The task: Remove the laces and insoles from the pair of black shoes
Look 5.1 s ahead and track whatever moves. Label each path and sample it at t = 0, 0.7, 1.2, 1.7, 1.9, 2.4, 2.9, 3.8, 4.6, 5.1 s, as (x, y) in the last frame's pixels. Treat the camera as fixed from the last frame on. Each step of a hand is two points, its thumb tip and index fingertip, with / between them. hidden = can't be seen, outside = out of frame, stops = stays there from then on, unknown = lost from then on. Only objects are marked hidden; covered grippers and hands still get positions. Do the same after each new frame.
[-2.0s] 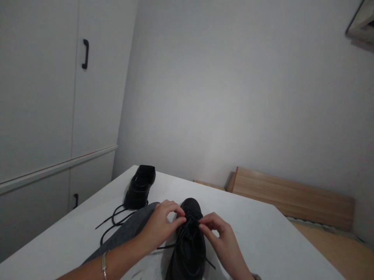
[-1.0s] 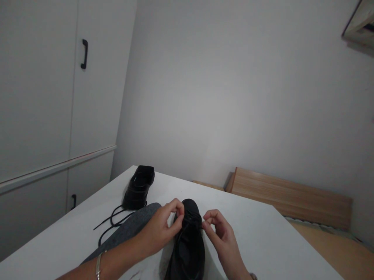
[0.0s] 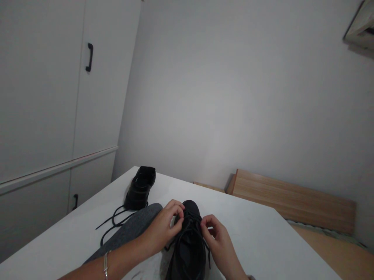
left hand: (182, 219)/(182, 222) (184, 217)/(182, 218) (186, 209)/(180, 209) (184, 216)/(180, 227) (186, 221)/(170, 239) (179, 226)/(180, 226) (179, 223)/(181, 222) (183, 219)/(182, 205) (174, 192)/(174, 197) (171, 209)/(179, 207)
right hand: (200, 221)/(201, 228) (204, 218)/(204, 225) (210, 216)/(209, 224) (229, 215)/(219, 221) (216, 216)/(208, 225) (199, 225)/(201, 232) (203, 220)/(202, 224) (224, 213)/(225, 210) (226, 213)/(227, 212) (233, 216)/(233, 213)

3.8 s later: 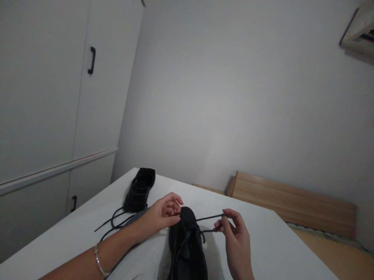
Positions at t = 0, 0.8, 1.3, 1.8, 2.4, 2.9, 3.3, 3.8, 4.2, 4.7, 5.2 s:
black shoe: (188, 247) (188, 247) (188, 247) (188, 247) (187, 245) (179, 245) (179, 245) (186, 241) (186, 244) stops
black shoelace: (193, 222) (192, 222) (192, 222) (160, 256) (160, 256) (160, 256) (160, 256) (189, 225) (189, 224) (191, 219) (188, 222)
left hand: (182, 221)/(182, 207) (173, 193)/(173, 199) (171, 211)/(178, 209) (177, 202)/(175, 214) (178, 219)/(179, 224) (180, 218)/(179, 224) (177, 219)/(179, 225) (175, 223)/(179, 223) (180, 222)/(181, 223) (180, 218)/(181, 220) (172, 227)/(168, 230)
right hand: (223, 215)/(224, 212) (225, 215)/(226, 214) (232, 218)/(232, 215) (240, 225)/(225, 218) (202, 220)/(196, 222) (178, 238)/(177, 221) (180, 241)/(178, 226) (200, 220)/(196, 225) (198, 227)/(195, 226) (203, 222)/(200, 225) (201, 231)/(202, 231)

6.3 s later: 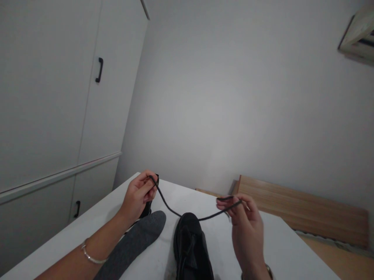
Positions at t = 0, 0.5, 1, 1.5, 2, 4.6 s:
black shoe: (192, 249) (192, 249) (198, 252) (199, 258) (194, 244) hidden
black shoelace: (190, 219) (138, 237) stops
left hand: (158, 178)/(155, 182) (155, 200)/(164, 195) outside/(205, 246) (201, 241)/(202, 236) (201, 225)/(195, 233) (175, 232)/(179, 214)
right hand: (236, 198)/(235, 198) (156, 224)/(148, 222) (209, 272)/(199, 242) (212, 258)/(210, 237) outside unknown

